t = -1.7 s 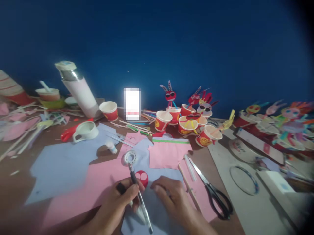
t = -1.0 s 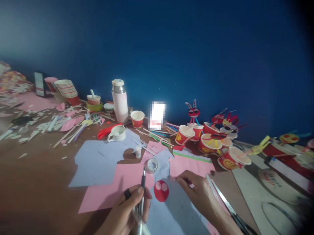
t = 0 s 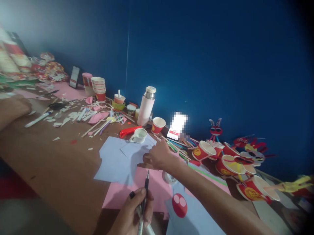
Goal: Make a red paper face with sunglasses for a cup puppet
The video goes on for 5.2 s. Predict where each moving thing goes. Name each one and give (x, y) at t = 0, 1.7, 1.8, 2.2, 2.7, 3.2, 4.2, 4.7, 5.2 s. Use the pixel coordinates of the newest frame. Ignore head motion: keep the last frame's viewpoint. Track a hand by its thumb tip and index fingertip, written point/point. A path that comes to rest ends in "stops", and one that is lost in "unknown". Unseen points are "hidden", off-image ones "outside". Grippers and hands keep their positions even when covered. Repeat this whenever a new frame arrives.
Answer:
black and clear gel pen: (144, 204) hidden hidden (175, 218) (180, 221) (183, 230) (235, 221) stops
clear pen cap: hidden (189, 184) (192, 187) (196, 198) (198, 207) (201, 217) hidden hidden hidden
white marker: (149, 230) hidden hidden hidden hidden hidden outside outside outside
black marker cap: (132, 195) hidden hidden (165, 222) (168, 222) (173, 230) (177, 211) (196, 228) outside
right hand: (148, 159)/(154, 158) (193, 179)/(189, 175) (197, 181)/(194, 179) (202, 192)/(199, 192) (202, 201)/(197, 199) (204, 213)/(201, 212) (225, 223)/(218, 204) outside outside

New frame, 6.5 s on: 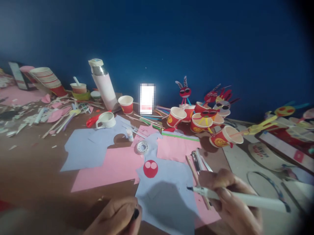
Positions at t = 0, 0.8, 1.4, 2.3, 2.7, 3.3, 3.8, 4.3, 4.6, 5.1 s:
white marker: hidden (176, 176) (169, 179) (168, 180) (168, 180) (169, 180) (171, 182) (172, 184) (174, 184) (174, 177)
black marker cap: (135, 214) (146, 187) (146, 186) (146, 185) (145, 183) (146, 184) (146, 184) (146, 184) (145, 184) (143, 182)
left hand: (133, 198)/(127, 232) (148, 189)/(146, 186) (149, 187)/(146, 186) (149, 186)/(147, 186) (149, 182)/(148, 185) (148, 184)/(147, 186) (147, 184)/(145, 189) (148, 184)/(145, 188) (148, 185)/(146, 188) (147, 181)/(146, 183)

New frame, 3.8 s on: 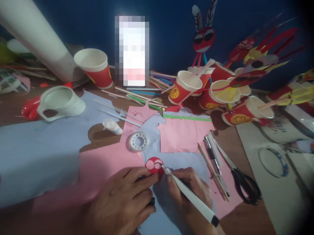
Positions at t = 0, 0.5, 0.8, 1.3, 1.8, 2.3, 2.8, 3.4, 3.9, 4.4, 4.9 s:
white marker: (191, 196) (192, 199) (196, 199) (196, 191) (183, 192) (178, 195) (177, 194) (177, 193) (179, 194) (181, 195) (183, 195)
left hand: (155, 205)/(151, 207) (156, 206)/(151, 205) (156, 207)/(152, 205) (155, 208)/(152, 201) (154, 207)/(150, 201) (153, 206)/(150, 201) (153, 207)/(151, 201) stops
right hand: (171, 176)/(173, 179) (172, 179)/(175, 182) (173, 179)/(178, 184) (179, 178)/(178, 173) (163, 177)/(164, 181) (159, 179)/(161, 181) (158, 179)/(161, 182) (159, 178)/(160, 179) (161, 178)/(162, 180) (163, 178)/(165, 182) (165, 178)/(167, 183)

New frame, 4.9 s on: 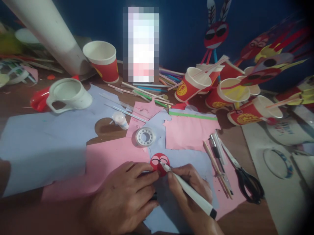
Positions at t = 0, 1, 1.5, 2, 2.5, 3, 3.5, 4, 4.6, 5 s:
white marker: (189, 190) (214, 214) (192, 187) (187, 186) (185, 186) (186, 186) (187, 187) (185, 186) (188, 187) (188, 188)
right hand: (171, 173)/(173, 178) (197, 196)/(190, 192) (176, 176)/(175, 178) (171, 175)/(169, 175) (170, 175)/(168, 176) (170, 175)/(169, 175) (171, 175)/(170, 176) (169, 174)/(168, 176) (171, 176)/(170, 176) (171, 177)/(171, 177)

